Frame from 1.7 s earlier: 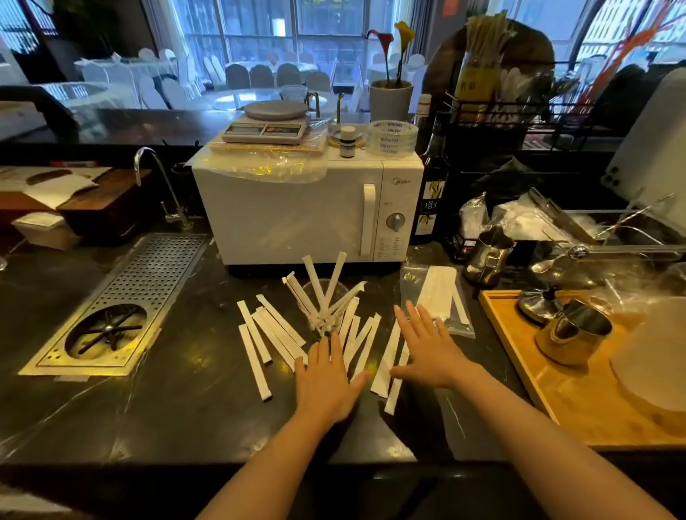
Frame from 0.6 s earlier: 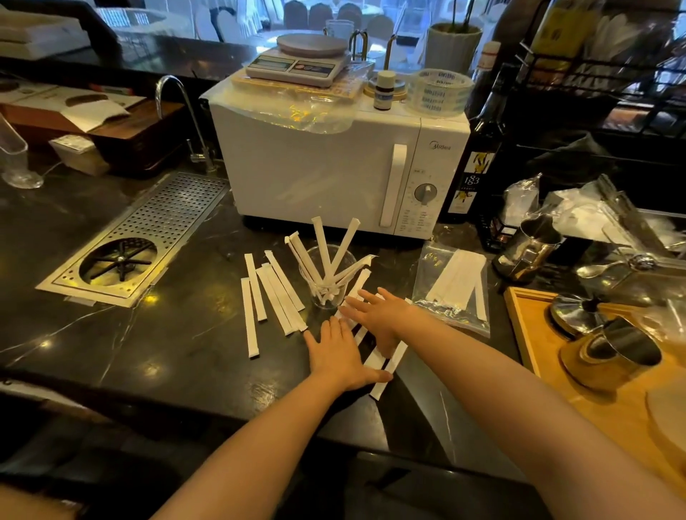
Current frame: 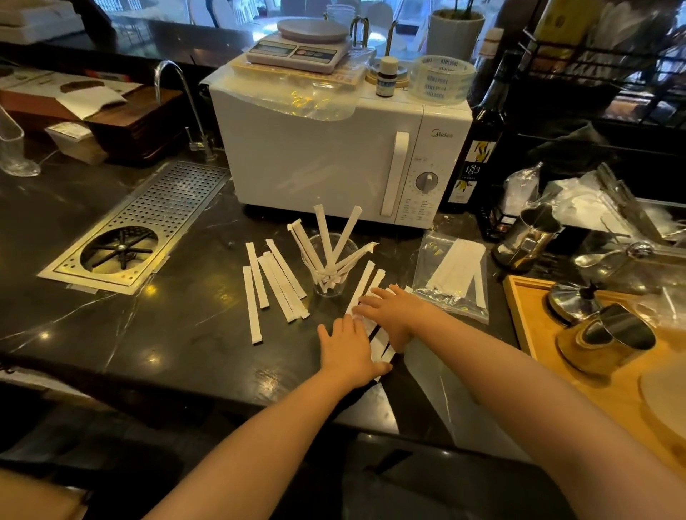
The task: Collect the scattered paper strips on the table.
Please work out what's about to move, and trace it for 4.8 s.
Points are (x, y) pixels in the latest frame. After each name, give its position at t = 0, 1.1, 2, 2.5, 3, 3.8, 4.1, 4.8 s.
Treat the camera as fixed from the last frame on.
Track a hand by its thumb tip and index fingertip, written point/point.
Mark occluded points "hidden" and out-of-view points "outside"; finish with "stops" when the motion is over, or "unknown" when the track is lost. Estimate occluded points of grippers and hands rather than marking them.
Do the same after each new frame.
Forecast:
bunch of white paper strips: (375, 327) (388, 306) (386, 303) (376, 291) (349, 292) (290, 293) (272, 288) (188, 270)
left hand: (391, 360)/(358, 312) (370, 335)/(372, 326) (366, 328)/(363, 324) (356, 329)/(356, 322) (345, 320)/(344, 318) (314, 304)/(314, 303) (288, 294)/(298, 307) (212, 267)/(215, 276)
right hand: (395, 342)/(352, 304) (379, 319)/(368, 307) (377, 316)/(373, 310) (367, 313)/(358, 292) (337, 269)/(363, 255) (277, 254)/(275, 256) (255, 255)/(251, 259) (219, 277)/(256, 232)

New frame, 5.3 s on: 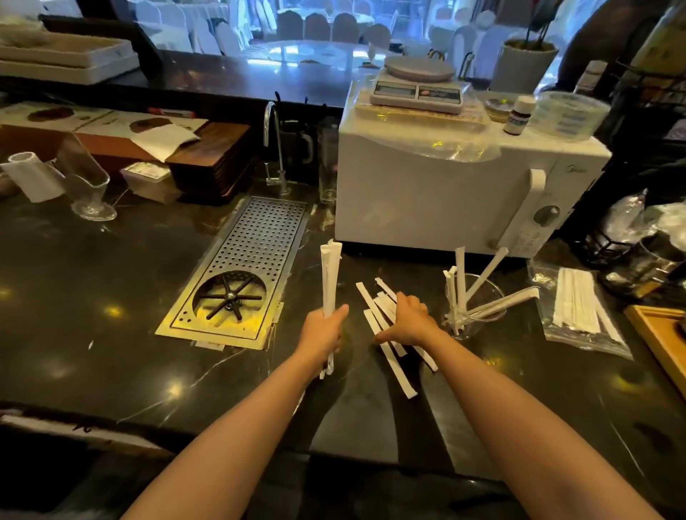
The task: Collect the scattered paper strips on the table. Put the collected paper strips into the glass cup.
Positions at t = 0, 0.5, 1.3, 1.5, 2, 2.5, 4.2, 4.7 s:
bunch of white paper strips: (329, 306) (326, 308) (338, 319) (373, 317) (406, 310) (452, 307) (515, 329) (516, 348)
bunch of white paper strips: (393, 332) (399, 335) (409, 338) (433, 337) (448, 314) (480, 318) (528, 331) (528, 350)
left hand: (345, 305)/(344, 312) (341, 309)/(341, 318) (355, 319)/(357, 328) (391, 318)/(391, 327) (434, 307)/(435, 321) (488, 313)/(474, 301) (513, 356)/(502, 331) (519, 359)/(514, 336)
right hand: (370, 340)/(397, 293) (386, 342)/(400, 315) (411, 346)/(412, 331) (435, 343)/(438, 332) (433, 310)/(428, 314) (464, 320)/(450, 293) (502, 334)/(503, 323) (497, 356)/(511, 308)

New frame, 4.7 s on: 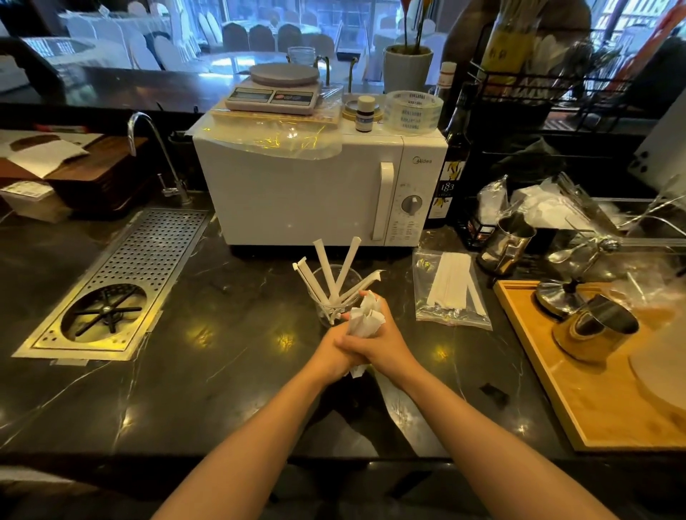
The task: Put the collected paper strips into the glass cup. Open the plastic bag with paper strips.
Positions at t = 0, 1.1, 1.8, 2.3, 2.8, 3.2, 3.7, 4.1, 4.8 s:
bunch of white paper strips: (363, 330) (344, 230) (336, 273) stops
bunch of white paper strips: (367, 330) (348, 233) (340, 277) hidden hidden hidden hidden hidden hidden
left hand: (367, 340)/(369, 319) (353, 234)/(354, 217) (336, 243)/(339, 229) (331, 262)/(334, 231) (333, 266)/(330, 230) (335, 279)/(336, 225) (373, 255)/(369, 199) (461, 263)/(448, 225) (428, 302)/(411, 291)
right hand: (335, 339)/(353, 293) (321, 225)/(321, 215) (328, 241)/(325, 226) (329, 272)/(334, 233) (330, 289)/(329, 245) (331, 293)/(331, 243) (368, 277)/(382, 221) (446, 282)/(474, 246) (474, 306)/(490, 304)

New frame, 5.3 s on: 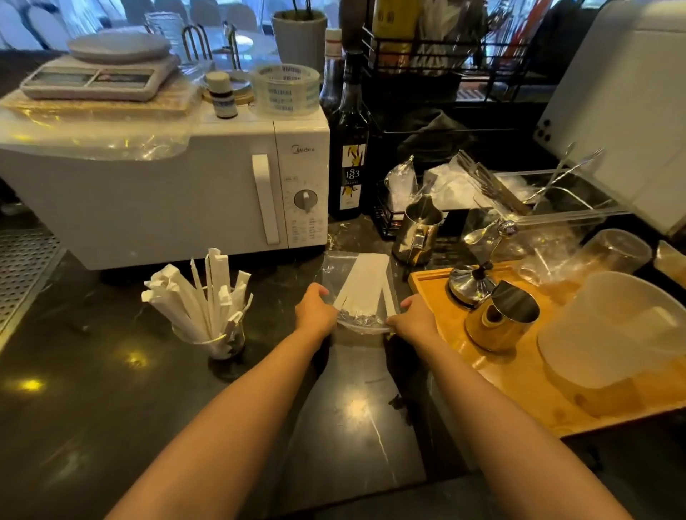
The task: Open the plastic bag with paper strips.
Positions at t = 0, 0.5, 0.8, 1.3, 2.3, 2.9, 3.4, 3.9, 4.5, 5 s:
clear plastic zip bag: (361, 291) (365, 311) (335, 368) (204, 425) (74, 404) (52, 415) (60, 408) (36, 382) (42, 372) outside
stack of white paper strips: (363, 284) (363, 310) (337, 371) (216, 433) (92, 420) (68, 440) (74, 433) (56, 411) (57, 386) outside
left hand: (329, 308)/(332, 298) (338, 319)/(336, 307) (301, 342)/(307, 346) (164, 358)/(172, 364) (20, 317)/(6, 322) (31, 322)/(76, 350) (48, 332)/(68, 354) (18, 311)/(11, 342) outside outside
right hand: (386, 322)/(398, 309) (400, 300)/(399, 307) (384, 306)/(384, 322) (250, 400)/(267, 419) (45, 357)/(46, 377) outside (24, 352)/(15, 379) (9, 325)/outside (70, 301)/(56, 326) (85, 312)/(79, 341)

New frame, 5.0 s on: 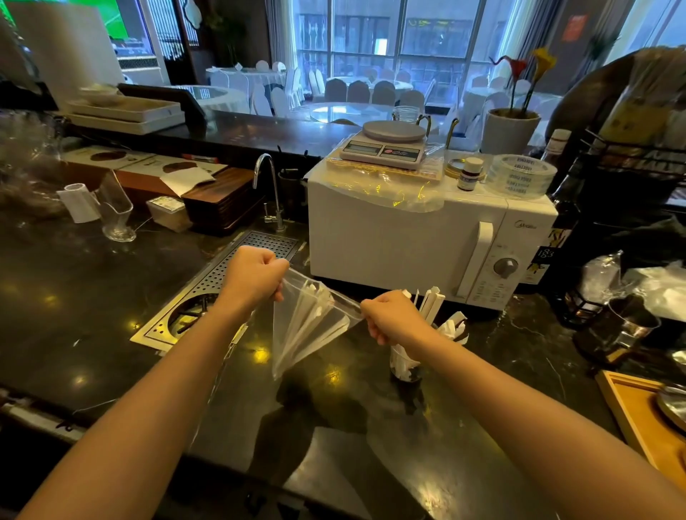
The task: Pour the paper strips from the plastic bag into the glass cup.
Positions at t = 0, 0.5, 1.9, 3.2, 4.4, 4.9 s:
clear plastic zip bag: (307, 318) (306, 311) (377, 289) (447, 260) (486, 205) (555, 241)
stack of white paper strips: (304, 325) (308, 316) (376, 280) (430, 282) (432, 329) (432, 329)
left hand: (281, 262)/(280, 279) (304, 273)/(293, 279) (377, 272)/(384, 262) (448, 252)/(457, 211) (477, 173)/(487, 173) (521, 236)/(525, 248)
right hand: (362, 306)/(364, 326) (368, 289)/(307, 309) (381, 273)/(366, 259) (454, 245)/(448, 221) (537, 207)/(518, 210) (627, 244)/(589, 259)

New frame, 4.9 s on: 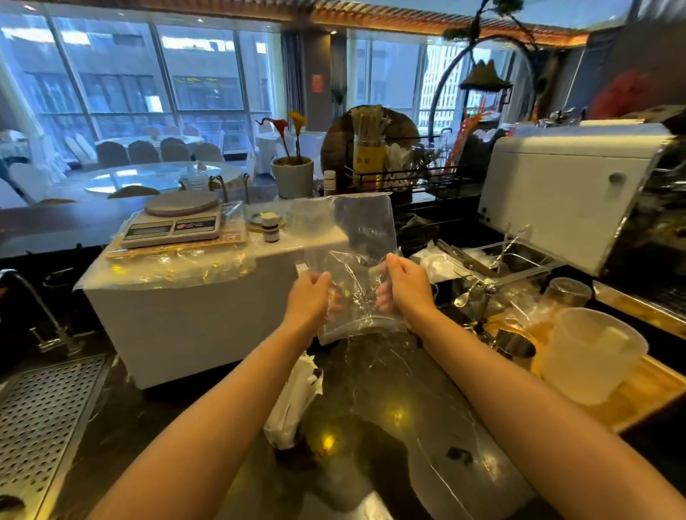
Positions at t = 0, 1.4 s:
clear plastic zip bag: (348, 268) (389, 384)
left hand: (324, 273)/(331, 282) (375, 395)/(356, 378)
right hand: (390, 254)/(375, 272) (425, 386)/(410, 368)

